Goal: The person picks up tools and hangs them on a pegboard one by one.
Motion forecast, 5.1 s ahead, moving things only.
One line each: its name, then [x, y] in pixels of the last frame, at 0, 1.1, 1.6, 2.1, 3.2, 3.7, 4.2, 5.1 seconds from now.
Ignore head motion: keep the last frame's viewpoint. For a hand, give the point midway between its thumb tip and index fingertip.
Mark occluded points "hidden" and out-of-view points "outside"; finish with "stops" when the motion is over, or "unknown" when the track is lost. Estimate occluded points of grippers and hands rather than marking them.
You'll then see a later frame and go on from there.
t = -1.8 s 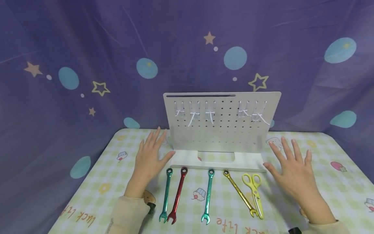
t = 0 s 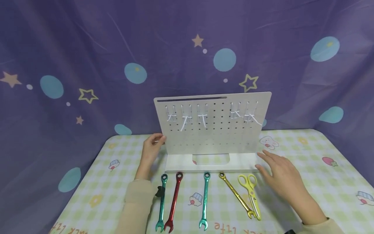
yellow scissors: [252, 194] [252, 194] [251, 193] [252, 192] [256, 186] [259, 174] [263, 151] [260, 133]
right hand: [252, 159] [249, 190] [246, 195] [247, 196] [254, 192] [254, 179] [258, 158] [254, 139]

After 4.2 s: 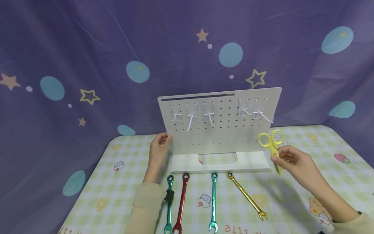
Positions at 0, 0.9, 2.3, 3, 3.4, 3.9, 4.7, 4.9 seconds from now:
yellow scissors: [274, 150] [270, 131] [257, 124] stops
right hand: [269, 157] [263, 138] [255, 137] [245, 176] [241, 186] [235, 188] stops

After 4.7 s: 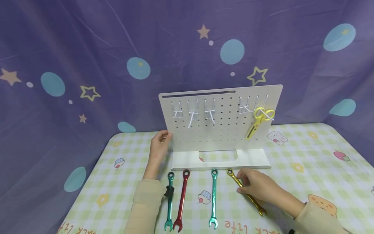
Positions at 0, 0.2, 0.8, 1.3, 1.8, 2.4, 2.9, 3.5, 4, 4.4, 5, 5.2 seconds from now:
gold wrench: [247, 192] [246, 193] [245, 188] [245, 184] [248, 160] [253, 146] [258, 138] [254, 133] [250, 130] [245, 128] [242, 124] [242, 124]
right hand: [233, 186] [233, 185] [235, 188] [234, 182] [238, 157] [245, 143] [250, 134] [247, 129] [243, 126] [241, 126] [249, 128] [256, 131]

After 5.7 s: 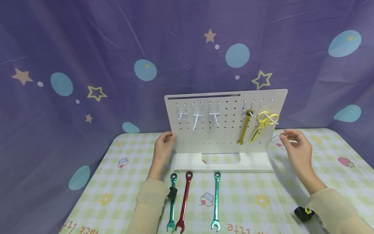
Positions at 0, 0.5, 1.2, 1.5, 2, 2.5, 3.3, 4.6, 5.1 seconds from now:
green wrench: [217, 201] [217, 201] [217, 201] [217, 201] [217, 201] [217, 201] [217, 201] [213, 198] [208, 195]
left hand: [170, 134] [170, 134] [170, 134] [170, 134] [167, 131] [168, 136] [204, 173] [211, 192] [208, 192]
right hand: [278, 133] [278, 128] [271, 128] [268, 127] [265, 130] stops

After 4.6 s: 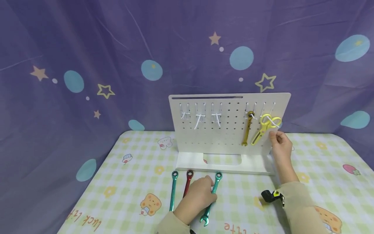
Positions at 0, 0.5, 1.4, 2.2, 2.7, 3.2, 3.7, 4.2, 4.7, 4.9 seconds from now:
green wrench: [212, 197] [207, 194] [211, 184] [216, 162] [217, 150] [214, 148] [215, 143] [214, 138] [214, 136] [215, 135]
left hand: [210, 192] [207, 191] [212, 178] [215, 155] [217, 146] [213, 143] [214, 138] [213, 134] stops

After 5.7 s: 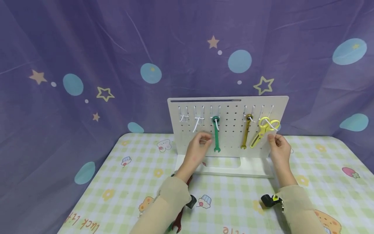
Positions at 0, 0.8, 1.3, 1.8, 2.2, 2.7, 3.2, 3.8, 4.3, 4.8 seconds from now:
red wrench: [179, 216] [179, 216] [179, 216] [179, 216] [184, 201] [183, 200] [182, 200] [184, 191] [190, 180] [195, 170]
left hand: [207, 139] [188, 159] [184, 179] [183, 186] [182, 189] [179, 193] [180, 190] [186, 176] [191, 165] [190, 156]

